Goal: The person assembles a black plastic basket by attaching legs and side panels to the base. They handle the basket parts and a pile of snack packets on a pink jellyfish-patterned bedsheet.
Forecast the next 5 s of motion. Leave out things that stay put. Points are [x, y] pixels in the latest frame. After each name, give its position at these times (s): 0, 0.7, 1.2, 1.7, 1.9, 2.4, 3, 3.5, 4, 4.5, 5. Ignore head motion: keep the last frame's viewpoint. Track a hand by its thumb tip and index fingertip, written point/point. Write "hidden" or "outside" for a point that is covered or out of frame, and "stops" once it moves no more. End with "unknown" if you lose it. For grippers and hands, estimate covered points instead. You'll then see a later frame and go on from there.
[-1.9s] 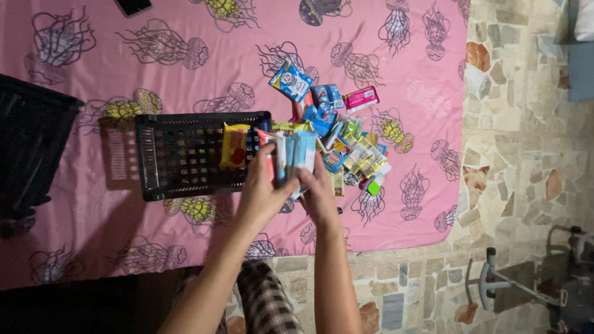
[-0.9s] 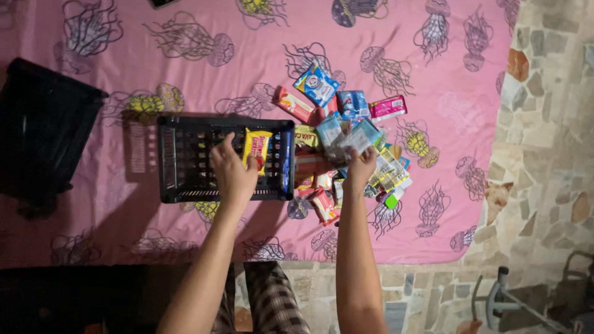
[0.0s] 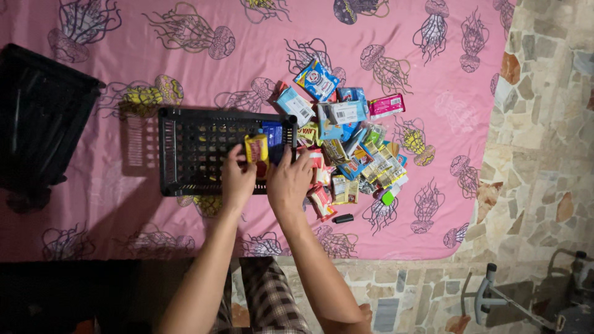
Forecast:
black perforated basket tray: [226, 153] [226, 153] [226, 153] [230, 158] [228, 158] [229, 159] [230, 152] [228, 156] [212, 151] [234, 158] [219, 157]
yellow cracker packet: [257, 151] [272, 147] [335, 143] [320, 133] stops
long dark blue cookie packet: [273, 135] [267, 125] [324, 139] [306, 110] stops
left hand: [253, 163]/[239, 146] [249, 169]/[259, 146] [303, 198]/[289, 175] [289, 195]/[293, 156] [285, 193]/[303, 168] [289, 203]/[294, 191] [288, 120]/[294, 109] [276, 136]/[282, 113] [156, 192]/[149, 169] [202, 187]/[205, 188] [191, 181]/[203, 175]
right hand: [272, 163]/[290, 148] [261, 164]/[287, 148] [320, 151]/[330, 152] [278, 198]/[286, 180] [279, 192]/[285, 179] [287, 192]/[286, 186] [288, 123]/[287, 113] [292, 124]/[287, 120] [212, 149]/[202, 138] [179, 195]/[170, 187] [184, 189]/[179, 185]

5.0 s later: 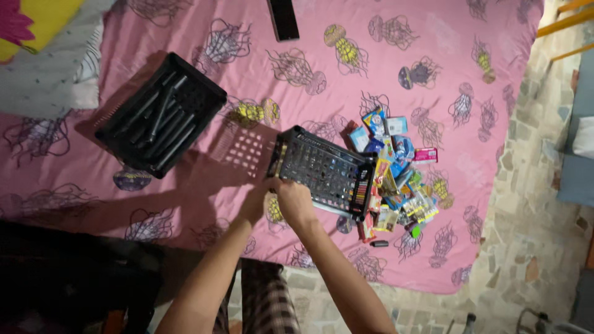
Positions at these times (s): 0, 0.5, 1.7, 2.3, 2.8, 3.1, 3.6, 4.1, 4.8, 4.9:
black perforated basket tray: [323, 173] [324, 174] [179, 113] [162, 92] [130, 38] [130, 38] [130, 38] [130, 38] hidden hidden
bunch of red and cream drink sachets: hidden hidden [274, 149] [274, 149] [307, 167] [302, 167] [296, 169] [364, 173] [369, 175] [369, 175]
left hand: [269, 185]/[276, 183] [277, 139]/[282, 131] [153, 158]/[154, 152] [155, 145]/[120, 140] [274, 170]/[269, 152] [284, 174]/[280, 156] [292, 177]/[290, 161] [301, 182]/[301, 168] [308, 182]/[306, 174] [304, 181]/[304, 177]
right hand: [279, 191]/[275, 187] [307, 141]/[308, 122] [167, 136]/[154, 106] [263, 145]/[261, 132] [287, 164]/[291, 148] [283, 177]/[289, 167] [288, 178]/[283, 175] [378, 181]/[379, 176] [387, 201]/[393, 199] [390, 203]/[392, 198]

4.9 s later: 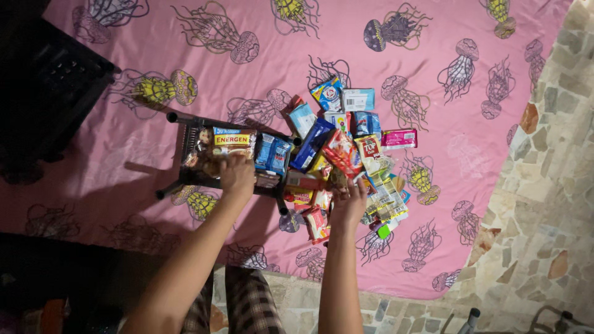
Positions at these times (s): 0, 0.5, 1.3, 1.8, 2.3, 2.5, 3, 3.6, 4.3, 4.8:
brown and gold sachet: [234, 165] [243, 173] [345, 137] [311, 90] stops
yellow Energen sachet: [234, 142] [234, 142] [226, 144] [229, 155] [297, 154] [331, 150] [329, 135] stops
blue twin snack packet: [273, 154] [273, 154] [273, 154] [273, 154] [273, 154] [273, 154] [247, 147] [259, 161] [330, 132] [283, 94]
blue twin snack packet: hidden hidden hidden hidden hidden hidden hidden [253, 142] [259, 161] [298, 160]
left hand: [249, 170]/[249, 165] [225, 165]/[224, 160] [235, 152]/[205, 142] [235, 165]/[236, 163] [240, 155]/[227, 144] [251, 153]/[231, 138] [267, 166]/[241, 144] [251, 170]/[254, 156] [256, 164]/[258, 148] [262, 177]/[257, 166]
right hand: [353, 186]/[359, 179] [269, 174]/[278, 157] [351, 169]/[343, 165] [294, 172]/[294, 163] [319, 169]/[321, 163] [340, 166]/[344, 166] [300, 178]/[301, 168] [279, 170]/[280, 173] [331, 168]/[348, 160] [311, 172]/[311, 169]

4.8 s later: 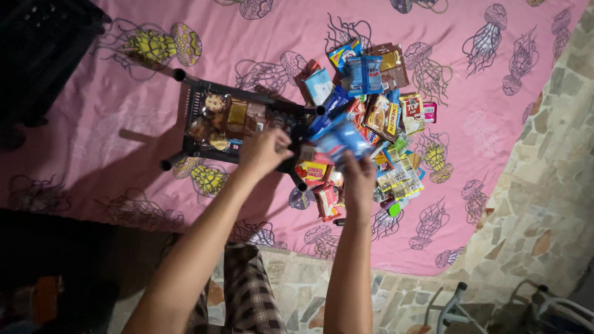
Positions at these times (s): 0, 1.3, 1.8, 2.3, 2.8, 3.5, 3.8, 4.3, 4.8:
blue twin snack packet: [341, 141] [389, 76] stops
white and blue sachet: hidden [283, 133] [275, 141] [363, 139] [368, 130] stops
bunch of brown, yellow and blue sachets: [244, 118] [244, 118] [244, 118] [240, 118] [242, 105] [363, 138] [366, 136] [375, 86] [375, 86]
left hand: [292, 155]/[287, 143] [277, 128]/[275, 119] [271, 136]/[265, 115] [258, 141]/[231, 100] [244, 120]/[233, 101] [336, 155]/[340, 138] [311, 143]/[315, 125] [239, 127]/[217, 89] [214, 115]/[208, 105]
right hand: [347, 154]/[347, 150] [294, 150]/[296, 141] [284, 152]/[285, 146] [361, 157]/[362, 156] [341, 161]/[343, 154] [356, 148]/[350, 137] [373, 150]/[368, 145] [352, 152]/[344, 139] [258, 155]/[259, 143]

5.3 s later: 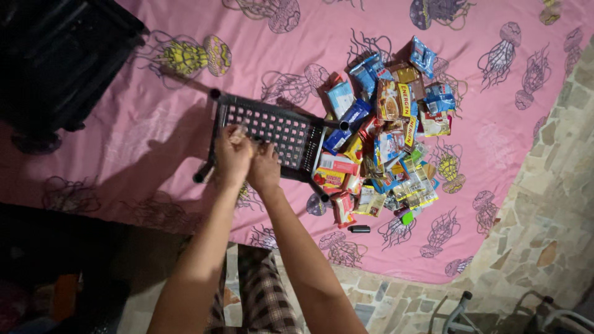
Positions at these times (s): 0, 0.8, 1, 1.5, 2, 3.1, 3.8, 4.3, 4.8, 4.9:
black basket base with corner posts: [269, 137] [269, 137] [269, 137] [269, 137] [261, 143] [264, 152] [260, 158] [270, 152] [251, 129] [249, 126]
clear-wrapped cookies: [243, 141] [407, 154] [409, 169] [388, 148] stops
black plastic tube leg: [318, 190] [319, 192] [319, 193] [319, 194] [305, 201] [312, 136] [311, 143] [227, 93] [101, 76] [108, 79]
left hand: [245, 140]/[241, 128] [397, 165]/[389, 148] [395, 169]/[395, 148] [311, 180]/[312, 194] [305, 185]/[307, 193] [316, 144]/[318, 150] [321, 138]/[313, 161] [248, 97]/[249, 105] [121, 93]/[123, 80] [127, 89]/[120, 77]
right hand: [246, 165]/[255, 146] [397, 175]/[414, 171] [389, 182]/[422, 174] [323, 176]/[322, 172] [307, 159]/[316, 157] [313, 183]/[327, 157] [288, 192]/[304, 173] [271, 197]/[285, 191] [275, 182]/[277, 174] [272, 178]/[276, 164]

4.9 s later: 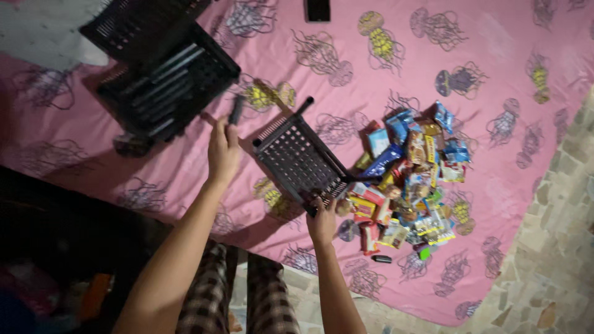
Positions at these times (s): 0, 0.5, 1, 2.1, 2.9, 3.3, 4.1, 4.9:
black perforated basket tray: [144, 23] [144, 23] [160, 13] [144, 43] outside stops
black basket base with corner posts: [302, 164] [298, 159] [298, 151] [292, 148] [285, 157] [282, 159] [285, 182] [262, 163]
black plastic tube leg: [234, 116] [180, 96] [147, 36] [152, 47] [152, 47] [152, 47] hidden hidden
black plastic tube leg: [257, 147] [257, 147] [256, 137] [249, 127] [217, 83] [176, 46] hidden hidden
black plastic tube leg: [304, 106] [304, 106] [304, 106] [304, 106] [304, 106] [304, 106] [282, 128] [239, 119]
left hand: [233, 124]/[228, 114] [188, 111]/[179, 99] [155, 55]/[148, 38] [185, 131]/[179, 106] [254, 121]/[249, 124] [197, 88]/[192, 70] [278, 133]/[282, 125] [259, 121]/[262, 113]
right hand: [310, 210]/[316, 198] [276, 177]/[294, 158] [266, 165]/[267, 152] [260, 148]/[268, 145] [246, 149]/[266, 142] [246, 165]/[252, 139] [275, 143]/[276, 142] [235, 153]/[236, 139]

